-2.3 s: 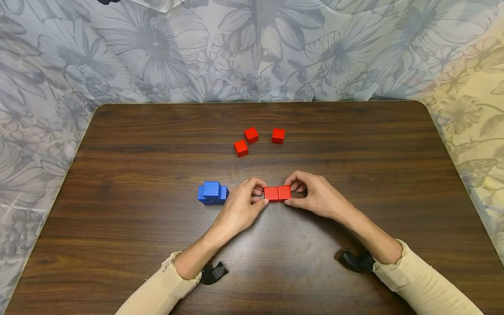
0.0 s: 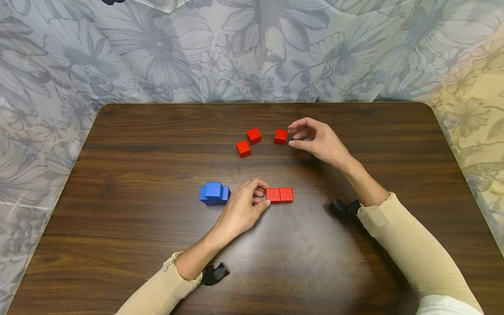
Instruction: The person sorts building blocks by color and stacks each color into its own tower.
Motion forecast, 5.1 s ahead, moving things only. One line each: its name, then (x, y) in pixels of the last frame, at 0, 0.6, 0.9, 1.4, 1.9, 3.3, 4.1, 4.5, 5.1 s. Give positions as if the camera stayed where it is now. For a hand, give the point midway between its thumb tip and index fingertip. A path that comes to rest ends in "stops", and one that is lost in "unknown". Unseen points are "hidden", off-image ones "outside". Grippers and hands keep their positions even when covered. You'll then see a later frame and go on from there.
red cube block: (281, 136) (281, 136) (280, 137) (281, 137) (281, 136) (285, 149) (284, 163) (284, 175) (277, 190)
right hand: (297, 136) (293, 133) (292, 134) (290, 136) (290, 136) (295, 149) (294, 163) (293, 176) (287, 189)

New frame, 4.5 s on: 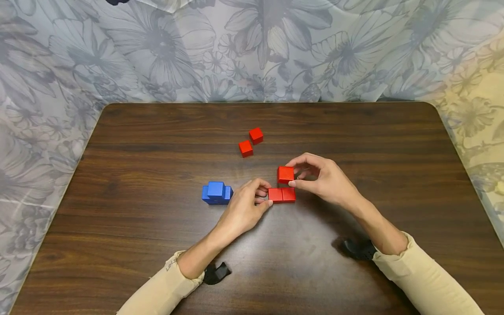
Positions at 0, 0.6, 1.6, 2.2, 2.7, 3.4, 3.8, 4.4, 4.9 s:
red cube block: (286, 175) (279, 189) stops
right hand: (296, 176) (290, 189) (286, 194) (286, 193) (286, 172) (280, 150) (274, 138) (268, 128) (266, 126)

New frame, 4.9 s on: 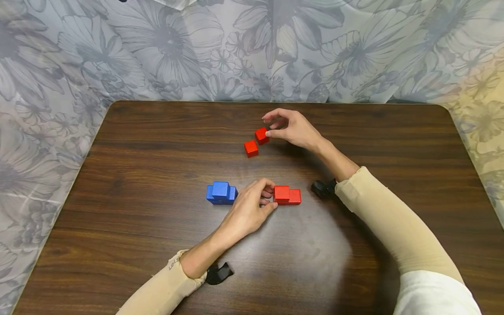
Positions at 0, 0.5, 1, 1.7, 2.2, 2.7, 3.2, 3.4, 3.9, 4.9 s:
red cube block: (262, 136) (262, 136) (262, 136) (264, 133) (263, 132) (268, 136) (277, 144) (280, 147) (292, 156) (300, 179)
right hand: (273, 127) (268, 131) (268, 135) (270, 131) (268, 129) (275, 133) (284, 141) (288, 144) (299, 154) (308, 179)

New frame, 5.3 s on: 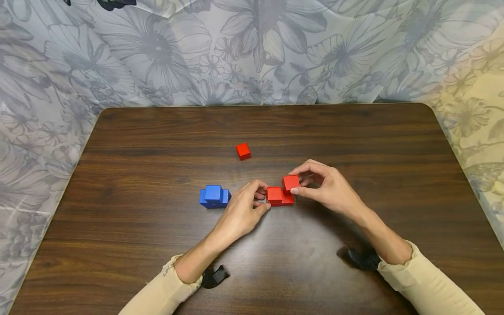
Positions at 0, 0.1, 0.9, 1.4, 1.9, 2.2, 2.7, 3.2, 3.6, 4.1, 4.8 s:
red cube block: (291, 184) (291, 186) (290, 193) stops
right hand: (298, 184) (299, 187) (297, 194) (296, 195) (296, 195) (295, 195) (296, 190) (295, 175) (290, 164) (278, 149) (266, 141)

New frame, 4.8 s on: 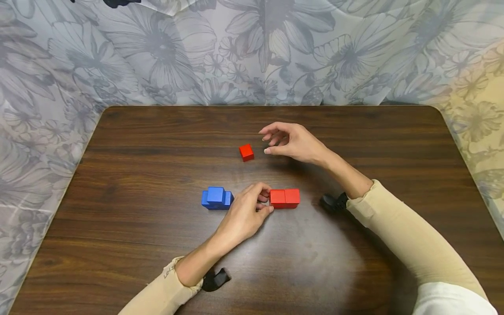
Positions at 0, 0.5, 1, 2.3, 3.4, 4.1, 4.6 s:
red cube block: (247, 152) (247, 152) (247, 152) (251, 148) (265, 152) (276, 161) (281, 169)
right hand: (271, 143) (263, 144) (258, 146) (260, 146) (275, 150) (288, 160) (293, 168)

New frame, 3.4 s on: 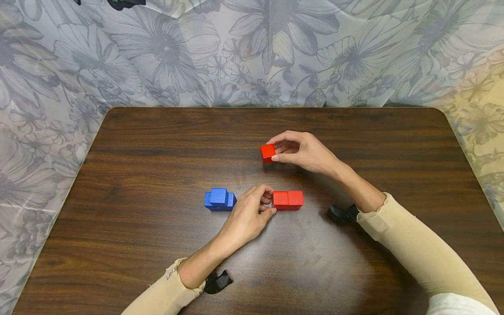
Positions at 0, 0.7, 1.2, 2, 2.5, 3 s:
red cube block: (268, 153) (280, 162) (284, 170) (291, 187) (290, 193) (290, 194)
right hand: (278, 152) (291, 162) (297, 170) (302, 189) (301, 196) (302, 198)

